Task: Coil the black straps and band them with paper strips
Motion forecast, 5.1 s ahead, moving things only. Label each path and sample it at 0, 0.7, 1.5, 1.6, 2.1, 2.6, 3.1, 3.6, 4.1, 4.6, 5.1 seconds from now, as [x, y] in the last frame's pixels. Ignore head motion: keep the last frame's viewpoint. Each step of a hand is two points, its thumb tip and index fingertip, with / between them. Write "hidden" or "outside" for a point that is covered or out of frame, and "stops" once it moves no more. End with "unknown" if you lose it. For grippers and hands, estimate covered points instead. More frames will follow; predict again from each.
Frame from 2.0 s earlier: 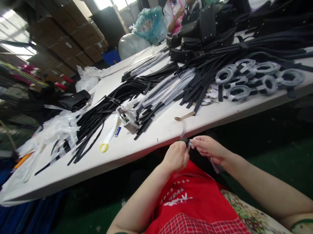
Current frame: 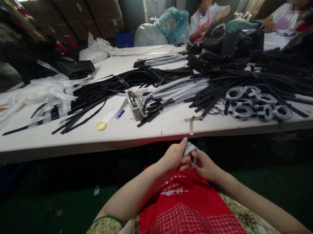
black strap in clear sleeve: [189, 150] [186, 142] [178, 137] [178, 136] [174, 156] [184, 177] [174, 181] [171, 178] [170, 174] stops
paper strip: [191, 125] [191, 125] [191, 125] [191, 125] [191, 125] [191, 125] [191, 125] [190, 137] [170, 176] [171, 172] [169, 168]
left hand: [186, 136]/[196, 156] [176, 127]/[192, 142] [168, 124]/[180, 134] [171, 127]/[181, 132] [178, 146]/[178, 144] [184, 162]/[187, 163] [175, 167]/[178, 172] [167, 160]/[174, 166] [168, 157]/[175, 163] [168, 157]/[174, 163] [169, 158]/[172, 167]
right hand: [187, 162]/[183, 158] [190, 165]/[184, 161] [184, 139]/[176, 147] [183, 136]/[178, 143] [174, 159]/[172, 157] [183, 175]/[181, 172] [176, 175]/[177, 176] [192, 134]/[187, 133] [181, 176]/[173, 175] [179, 170]/[170, 167] [171, 162]/[168, 162]

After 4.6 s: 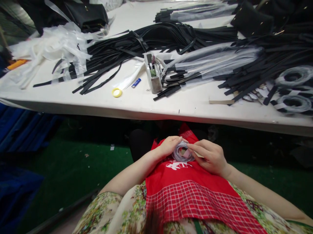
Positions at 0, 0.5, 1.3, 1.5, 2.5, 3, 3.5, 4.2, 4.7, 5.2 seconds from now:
black strap in clear sleeve: [183, 152] [184, 153] [186, 157] [187, 158] [188, 157] [189, 158] [187, 150] [190, 159] [185, 150] [170, 142]
paper strip: [186, 152] [183, 147] [188, 138] [185, 140] [188, 145] [187, 146] [188, 146] [190, 153] [184, 148] [171, 137]
left hand: [185, 137]/[188, 143] [185, 138]/[185, 146] [189, 147]/[187, 150] [188, 146]/[188, 150] [189, 148]/[193, 151] [188, 148]/[192, 152] [189, 150]/[183, 142] [193, 157]/[192, 161] [187, 151]/[188, 152] [173, 131]/[174, 138]
right hand: [194, 152]/[186, 147] [188, 143]/[183, 141] [185, 142]/[187, 142] [192, 132]/[191, 137] [188, 143]/[189, 150] [188, 141]/[188, 147] [190, 138]/[187, 143] [189, 152]/[192, 154] [188, 147]/[184, 147] [184, 145]/[171, 141]

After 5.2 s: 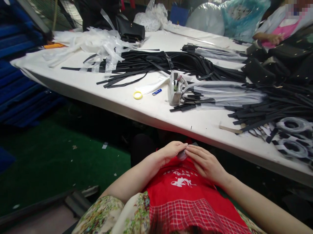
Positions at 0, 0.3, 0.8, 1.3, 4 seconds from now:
black strap in clear sleeve: [182, 154] [180, 143] [172, 146] [171, 143] outside
paper strip: [184, 150] [179, 142] [170, 147] [171, 143] hidden
left hand: [189, 144]/[187, 151] [180, 138]/[181, 144] [168, 142]/[168, 146] [174, 138]/[173, 140] unknown
right hand: [196, 161]/[185, 153] [193, 120]/[189, 116] [175, 90]/[176, 93] [177, 102]/[177, 105] [310, 127]/[312, 134]

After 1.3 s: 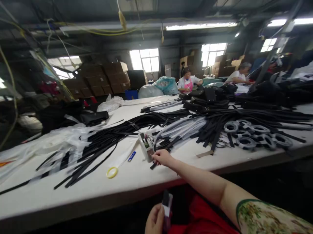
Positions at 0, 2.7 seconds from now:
black strap in clear sleeve: [167, 209] [247, 120]
right hand: [152, 156]/[154, 160] [236, 127]/[241, 130]

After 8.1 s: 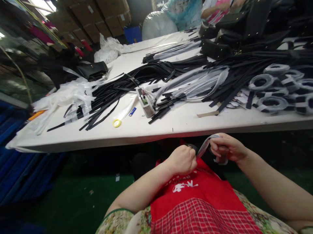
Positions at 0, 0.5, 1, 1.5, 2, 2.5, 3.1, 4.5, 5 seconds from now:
black strap in clear sleeve: [204, 146] [200, 148] [205, 145] [204, 146] [190, 125] [198, 135] [190, 137] [190, 158] [191, 168]
left hand: [195, 159]/[191, 160] [198, 140]/[197, 157] [207, 155]/[201, 162] [200, 142]/[199, 148] [193, 129]/[200, 130] unknown
right hand: [212, 140]/[216, 150] [200, 153]/[195, 143] [211, 136]/[210, 137] [206, 159]/[205, 162] [191, 156]/[187, 154] [196, 154]/[191, 148] [202, 134]/[201, 140] [191, 159]/[190, 157] [191, 167]/[192, 165]

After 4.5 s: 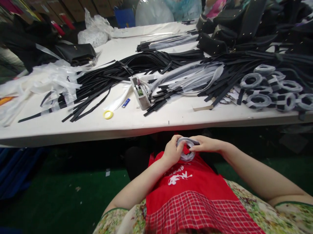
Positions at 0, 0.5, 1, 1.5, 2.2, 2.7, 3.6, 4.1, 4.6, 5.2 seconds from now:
black strap in clear sleeve: [186, 148] [187, 158] [182, 161] [179, 157] [186, 162] [183, 161] [177, 158] [163, 149] [153, 153] [144, 136]
paper strip: [203, 109] [203, 109] [197, 108] [184, 153] [184, 149] [182, 150] [178, 152] [162, 146] [149, 151] [143, 137]
left hand: [184, 140]/[184, 138] [185, 146]/[188, 149] [180, 146]/[184, 151] [177, 144]/[181, 149] [185, 154]/[186, 159] unknown
right hand: [188, 149]/[186, 148] [187, 157]/[187, 156] [197, 108]/[195, 112] [185, 154]/[184, 156] [180, 147]/[180, 149] unknown

